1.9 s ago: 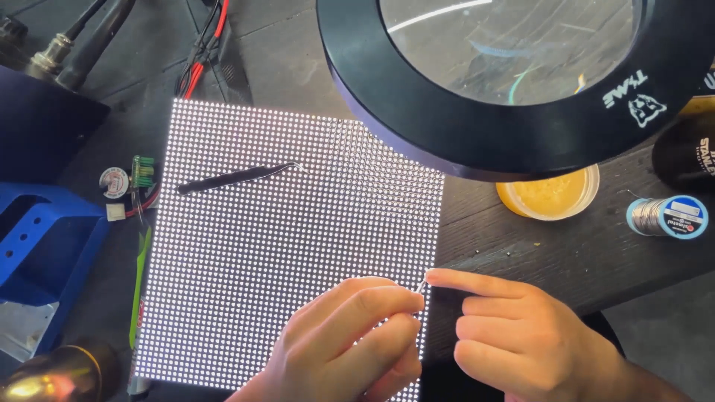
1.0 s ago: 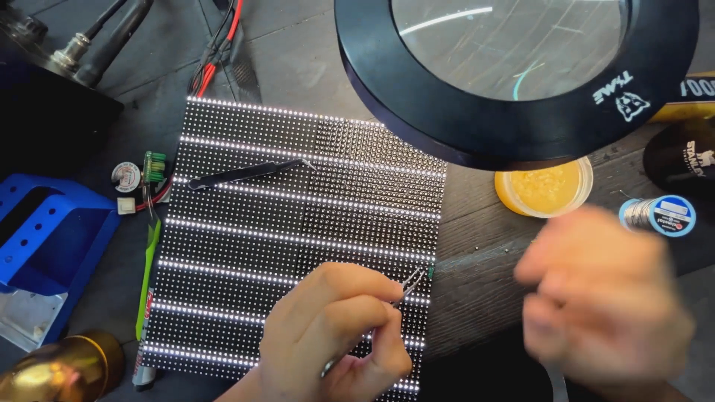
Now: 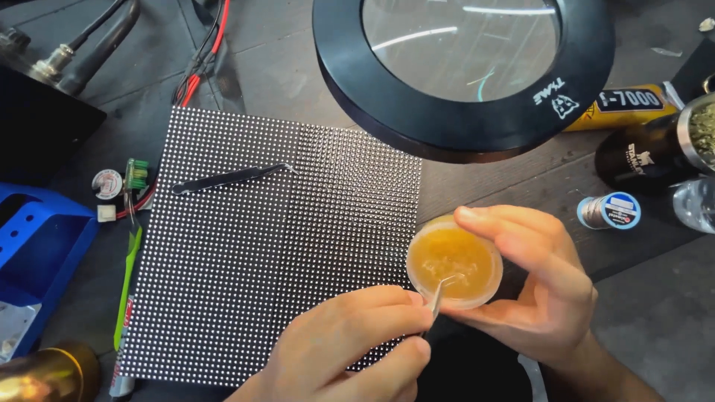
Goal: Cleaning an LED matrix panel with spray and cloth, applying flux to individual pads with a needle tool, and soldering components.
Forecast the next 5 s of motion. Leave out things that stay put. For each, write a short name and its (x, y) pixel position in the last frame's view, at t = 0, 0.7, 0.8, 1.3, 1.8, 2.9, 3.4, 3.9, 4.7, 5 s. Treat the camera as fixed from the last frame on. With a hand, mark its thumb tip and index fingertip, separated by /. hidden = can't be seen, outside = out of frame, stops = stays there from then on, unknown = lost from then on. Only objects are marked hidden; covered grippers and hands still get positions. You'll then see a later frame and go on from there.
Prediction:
silver curved tweezers: (433, 306) (431, 305) (433, 308) (396, 310) (402, 289) (388, 287) (388, 290) (395, 289) (337, 249) (326, 240)
round tub of amber flux: (454, 265) (454, 268) (455, 268) (519, 192) (516, 184) stops
left hand: (421, 372)/(419, 344) (407, 362)/(414, 344) (412, 367)/(418, 348) (383, 339)/(382, 334) (393, 304)/(395, 309) (389, 310)/(384, 308) (386, 308)/(381, 307) (392, 312)/(391, 311) (347, 257)/(341, 243) (331, 246)/(318, 240)
right hand: (437, 300)/(500, 239) (432, 305)/(505, 246) (433, 305)/(508, 250) (485, 214)/(558, 163) (525, 340)/(540, 339) (451, 336)/(480, 355) (487, 374)/(499, 358) (484, 385)/(479, 355) (673, 351)/(568, 308) (704, 375)/(564, 300)

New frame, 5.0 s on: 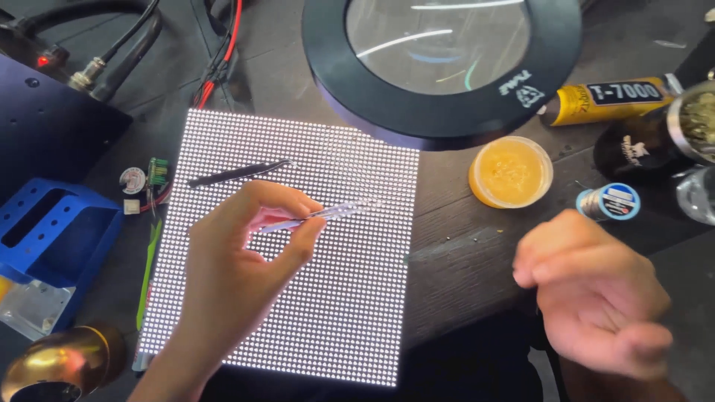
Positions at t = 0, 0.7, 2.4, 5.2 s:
yellow and blue soldering iron: (5, 288) (5, 288) outside (714, 401)
left hand: (322, 225)/(309, 217) (309, 227)/(309, 226) outside outside
right hand: (664, 339)/(544, 277) (511, 248)/(509, 245) (536, 233)/(504, 219) outside

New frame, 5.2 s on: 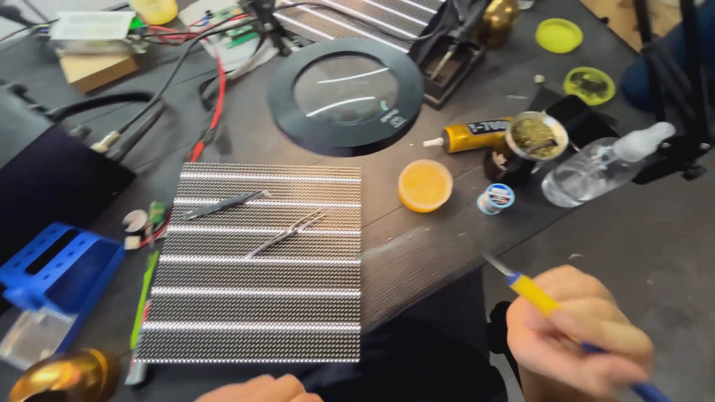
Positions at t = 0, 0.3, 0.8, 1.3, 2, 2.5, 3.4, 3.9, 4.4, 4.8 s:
yellow and blue soldering iron: (535, 295) (677, 303) (655, 328) (508, 256) (393, 243) (380, 264) (445, 320) (458, 325) (442, 313) (437, 310)
blue spool of solder wire: (496, 198) (496, 198) (449, 231) (387, 277) (263, 250) (257, 243) (293, 244) (299, 247) (297, 252) (297, 254)
left hand: (297, 399)/(288, 392) (444, 306)/(445, 263) (516, 225)/(494, 203) (393, 297)/(401, 264) (298, 249)/(295, 256) (296, 239)/(292, 238) (322, 245)/(320, 236) (329, 250)/(329, 243) (324, 250)/(324, 244) (323, 249)/(323, 245)
right hand: (630, 381)/(574, 324) outside/(667, 318) (660, 383)/(678, 362) (543, 298)/(535, 266) (418, 259)/(408, 253) (405, 270)/(395, 259) (443, 311)/(456, 331) (451, 323)/(455, 340) (453, 339)/(447, 301) (450, 335)/(444, 301)

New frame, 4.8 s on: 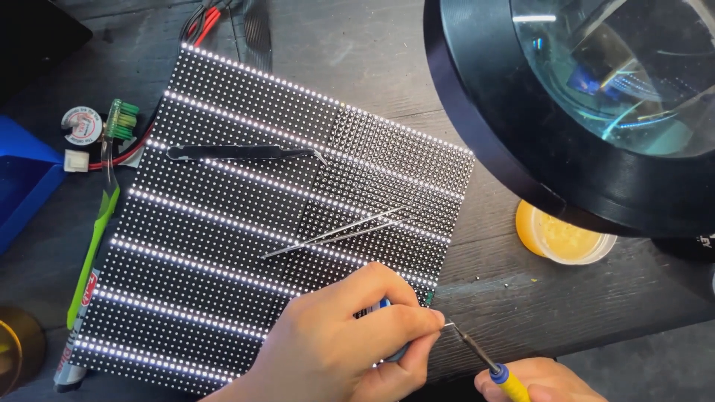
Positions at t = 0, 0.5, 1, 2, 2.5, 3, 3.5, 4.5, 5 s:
yellow and blue soldering iron: (514, 387) (513, 388) (512, 388) (572, 394) (511, 368) (504, 360) stops
blue spool of solder wire: (387, 333) (386, 334) (386, 333) (249, 234) (253, 232) stops
left hand: (427, 325)/(435, 325) (428, 324)/(431, 325) (424, 330)/(431, 326) (283, 253)/(279, 227) (294, 234)/(293, 206) (407, 355)/(401, 320) (407, 350)/(396, 315) stops
right hand: outside/(534, 389) outside/(538, 389) outside/(532, 396) outside outside outside/(491, 379) (520, 396)/(485, 371) (500, 392)/(478, 373) (505, 397)/(483, 374)

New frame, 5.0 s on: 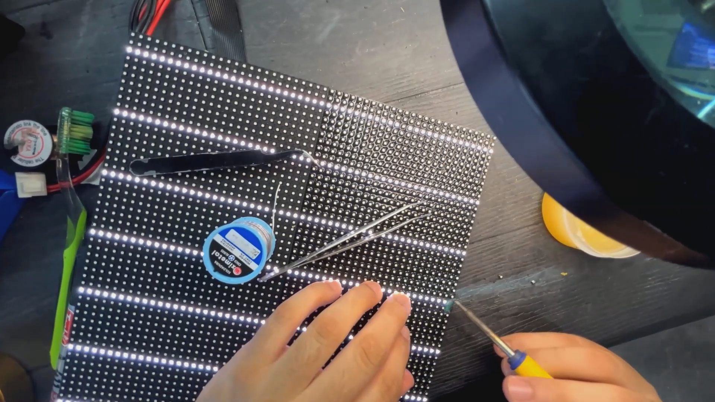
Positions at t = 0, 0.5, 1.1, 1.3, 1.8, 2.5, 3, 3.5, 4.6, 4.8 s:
right hand: outside/(511, 385) outside/(500, 395) outside/(495, 394) outside/(511, 393) outside/(504, 384) stops

